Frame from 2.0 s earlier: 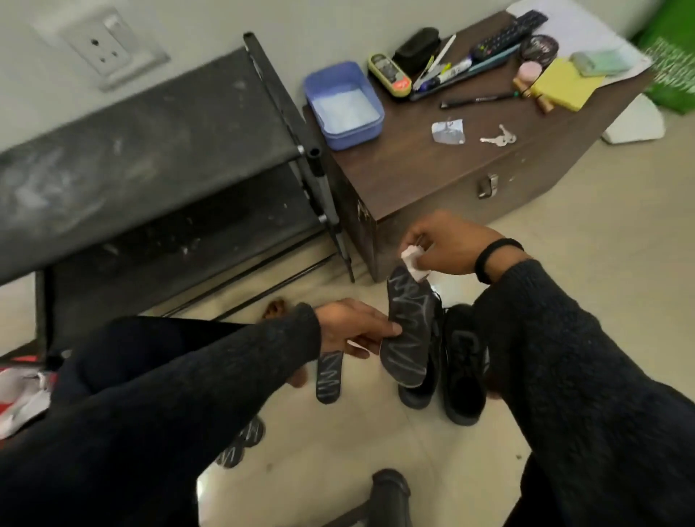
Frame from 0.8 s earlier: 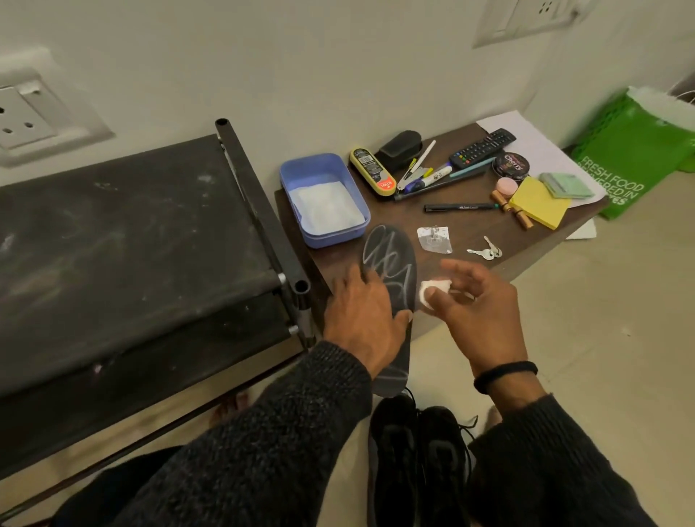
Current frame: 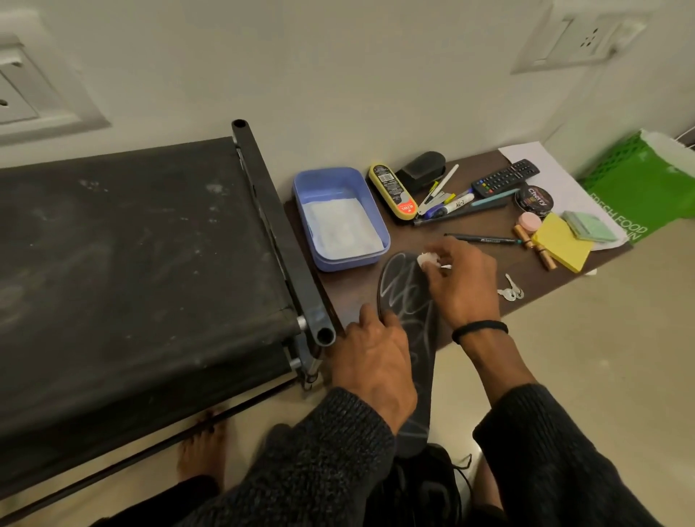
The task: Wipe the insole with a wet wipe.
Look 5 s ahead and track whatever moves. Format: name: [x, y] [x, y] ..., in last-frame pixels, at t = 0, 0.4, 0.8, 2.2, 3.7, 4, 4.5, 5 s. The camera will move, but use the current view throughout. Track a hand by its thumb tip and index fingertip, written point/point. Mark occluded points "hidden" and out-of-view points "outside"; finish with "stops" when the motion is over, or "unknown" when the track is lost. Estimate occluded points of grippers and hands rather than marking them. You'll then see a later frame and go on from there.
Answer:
black insole: [416, 339] [415, 340] [415, 342] [418, 343] [417, 334] [423, 332] [425, 330] [426, 326]
white wet wipe: [429, 261] [421, 264] [419, 267] [392, 295] [395, 257] [407, 261] [431, 300] [406, 254]
left hand: [398, 369]/[388, 315] [388, 368]/[382, 310] [390, 367]/[379, 302] [392, 354]/[385, 317] [396, 369]/[382, 311] [400, 367]/[381, 310] [400, 359]/[389, 323] [406, 350]/[399, 320]
right hand: [425, 260]/[427, 246] [416, 266]/[416, 268] [419, 268]/[416, 262] [398, 292]/[389, 290] [399, 250]/[392, 246] [412, 257]/[405, 251] [440, 306]/[434, 305] [415, 251]/[406, 248]

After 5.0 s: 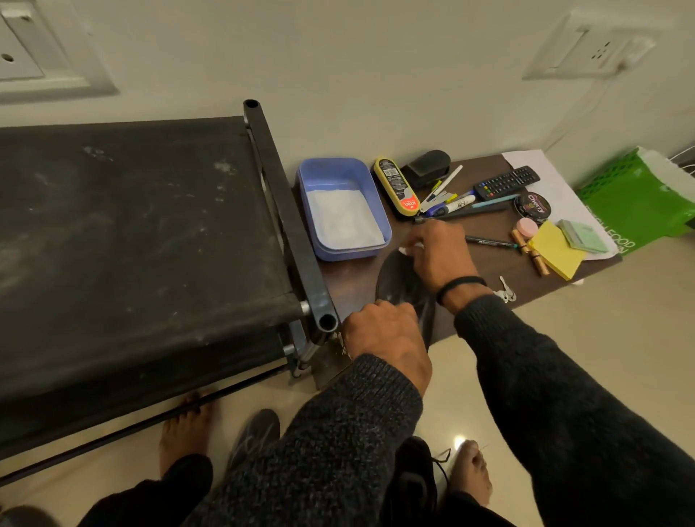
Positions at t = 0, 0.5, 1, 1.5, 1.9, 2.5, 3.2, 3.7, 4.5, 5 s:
black insole: [422, 322] [414, 338] [413, 341] [410, 339] [413, 324] [409, 308] [407, 323] [403, 314] [422, 325] [413, 323]
white wet wipe: [406, 250] [419, 327] [425, 291] [417, 348] [437, 300] [396, 322] [415, 294] [418, 288] [423, 279] [420, 282]
left hand: [401, 344]/[396, 314] [388, 343]/[387, 316] [384, 344]/[383, 317] [382, 341]/[386, 316] [394, 328]/[392, 304] [388, 329]/[392, 307] [385, 340]/[375, 317] [384, 340]/[375, 317] [429, 292]/[426, 265] [395, 340]/[394, 317]
right hand: [415, 247]/[406, 244] [432, 333]/[419, 325] [432, 288]/[423, 283] [425, 350]/[415, 343] [447, 300]/[443, 290] [399, 335]/[389, 325] [422, 296]/[413, 292] [393, 305]/[384, 302] [432, 288]/[423, 283] [421, 288]/[421, 276]

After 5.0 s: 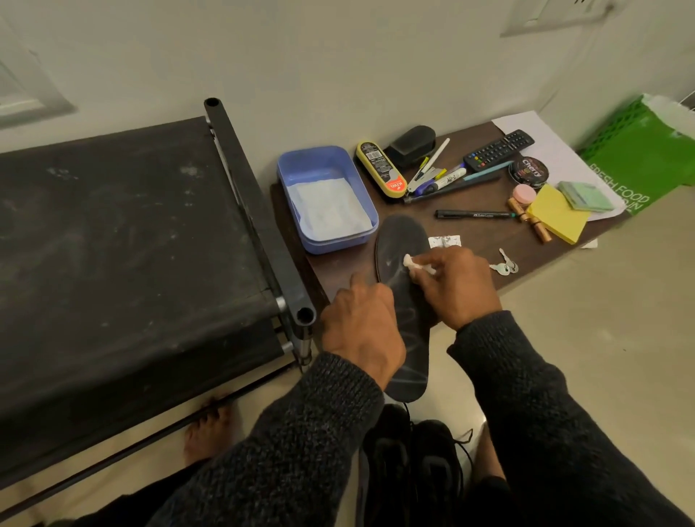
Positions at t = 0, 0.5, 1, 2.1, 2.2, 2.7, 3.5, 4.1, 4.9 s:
white wet wipe: [413, 264] [394, 273] [395, 275] hidden hidden [383, 258] [396, 252] [405, 247] [408, 220]
left hand: [389, 325]/[386, 302] [379, 324]/[380, 296] [381, 324]/[380, 299] [379, 314]/[378, 295] [380, 318]/[379, 299] [376, 326]/[370, 304] [383, 343]/[376, 281] [384, 323]/[381, 271] [382, 320]/[382, 270]
right hand: [414, 269]/[413, 257] [402, 274]/[400, 271] [403, 278]/[396, 272] [401, 281]/[395, 284] [398, 294]/[393, 297] [385, 254]/[379, 254] [398, 282]/[392, 281] [405, 249]/[400, 246] [409, 219]/[409, 216]

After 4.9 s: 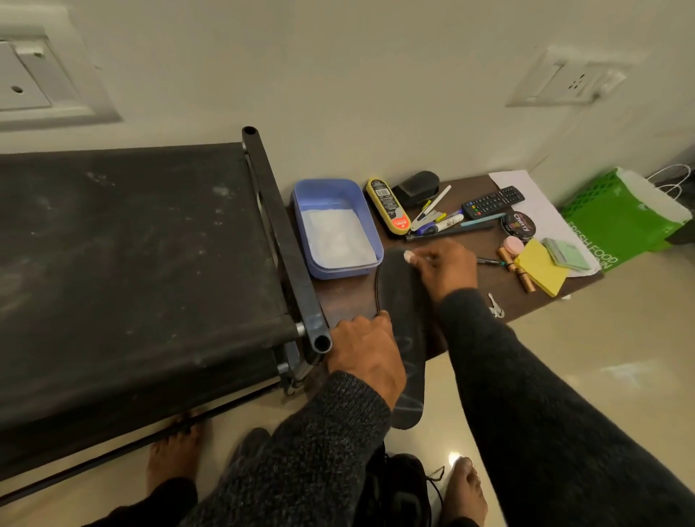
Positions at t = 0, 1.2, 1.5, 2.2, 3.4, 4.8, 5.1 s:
black insole: [406, 331] [406, 332] [406, 331] [403, 329] [399, 317] [407, 320] [413, 322]
white wet wipe: [409, 256] [414, 335] [410, 287] [426, 388] [389, 332] [423, 339] [422, 338]
left hand: [381, 351]/[384, 302] [384, 351]/[383, 301] [384, 351]/[382, 300] [388, 372]/[383, 299] [387, 398]/[386, 303] [396, 404]/[380, 311] [405, 413]/[382, 310]
right hand: [410, 256]/[411, 253] [422, 339]/[416, 332] [414, 288]/[411, 284] [402, 375]/[397, 378] [401, 328]/[393, 332] [423, 331]/[424, 336] [426, 336]/[424, 325]

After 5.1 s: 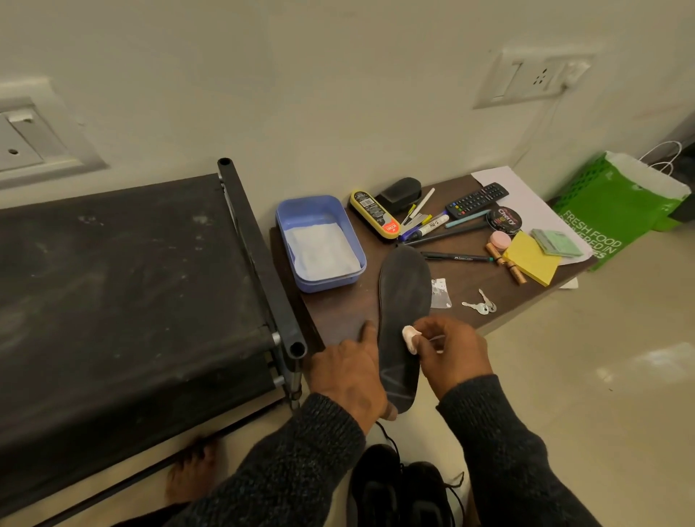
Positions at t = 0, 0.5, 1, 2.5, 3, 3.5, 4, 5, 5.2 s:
black insole: [400, 324] [409, 302] [404, 302] [409, 277] [413, 284] [410, 283] [407, 284] [406, 281] [405, 268]
white wet wipe: [412, 339] [417, 325] [413, 325] [397, 341] [409, 328] [411, 311] [378, 335] [381, 321] [385, 294]
left hand: [398, 415]/[370, 316] [384, 367]/[369, 315] [380, 422]/[373, 362] [389, 389]/[383, 322] [399, 397]/[390, 334] [392, 397]/[386, 338] [388, 392]/[381, 353] [388, 380]/[377, 356] [384, 381]/[376, 355]
right hand: [415, 338]/[413, 327] [407, 332]/[414, 326] [412, 329]/[406, 318] [397, 340]/[387, 339] [416, 324]/[410, 321] [407, 310]/[409, 302] [384, 333]/[378, 332] [389, 322]/[381, 320] [391, 295]/[388, 295]

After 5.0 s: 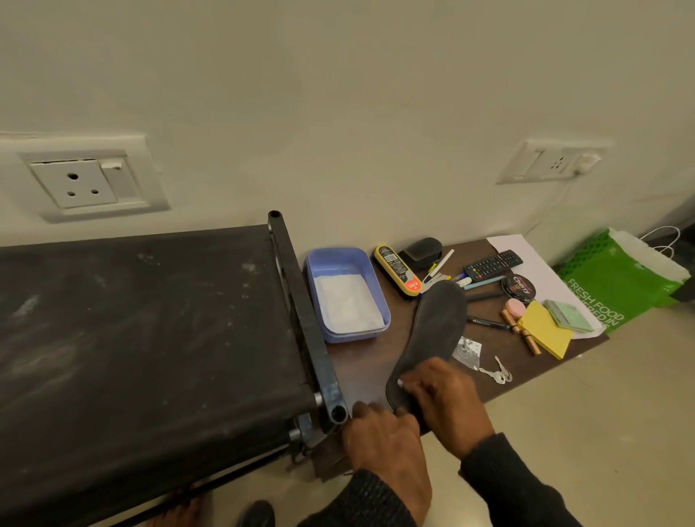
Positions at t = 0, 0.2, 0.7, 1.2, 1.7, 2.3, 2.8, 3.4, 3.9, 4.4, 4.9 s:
black insole: [431, 346] [431, 333] [430, 347] [429, 346] [426, 337] [425, 343] [428, 342] [426, 340] [445, 298] [443, 327] [447, 358]
white wet wipe: [401, 382] [406, 354] [396, 383] [396, 378] [407, 355] [394, 392] [437, 372] [423, 382] [428, 349] [420, 389] [436, 421]
left hand: [408, 450]/[396, 420] [404, 450]/[395, 420] [397, 460]/[392, 422] [395, 459]/[398, 419] [402, 466]/[404, 398] [408, 483]/[399, 400] [415, 477]/[410, 398] [413, 471]/[411, 401] [425, 455]/[406, 396] [427, 452]/[403, 387] [429, 457]/[423, 402]
right hand: [410, 385]/[401, 382] [412, 356]/[409, 355] [403, 388]/[396, 384] [402, 380]/[397, 379] [410, 355]/[407, 354] [404, 393]/[395, 392] [437, 373]/[430, 366] [424, 384]/[420, 381] [428, 348]/[424, 347] [414, 391]/[410, 383] [431, 418]/[428, 419]

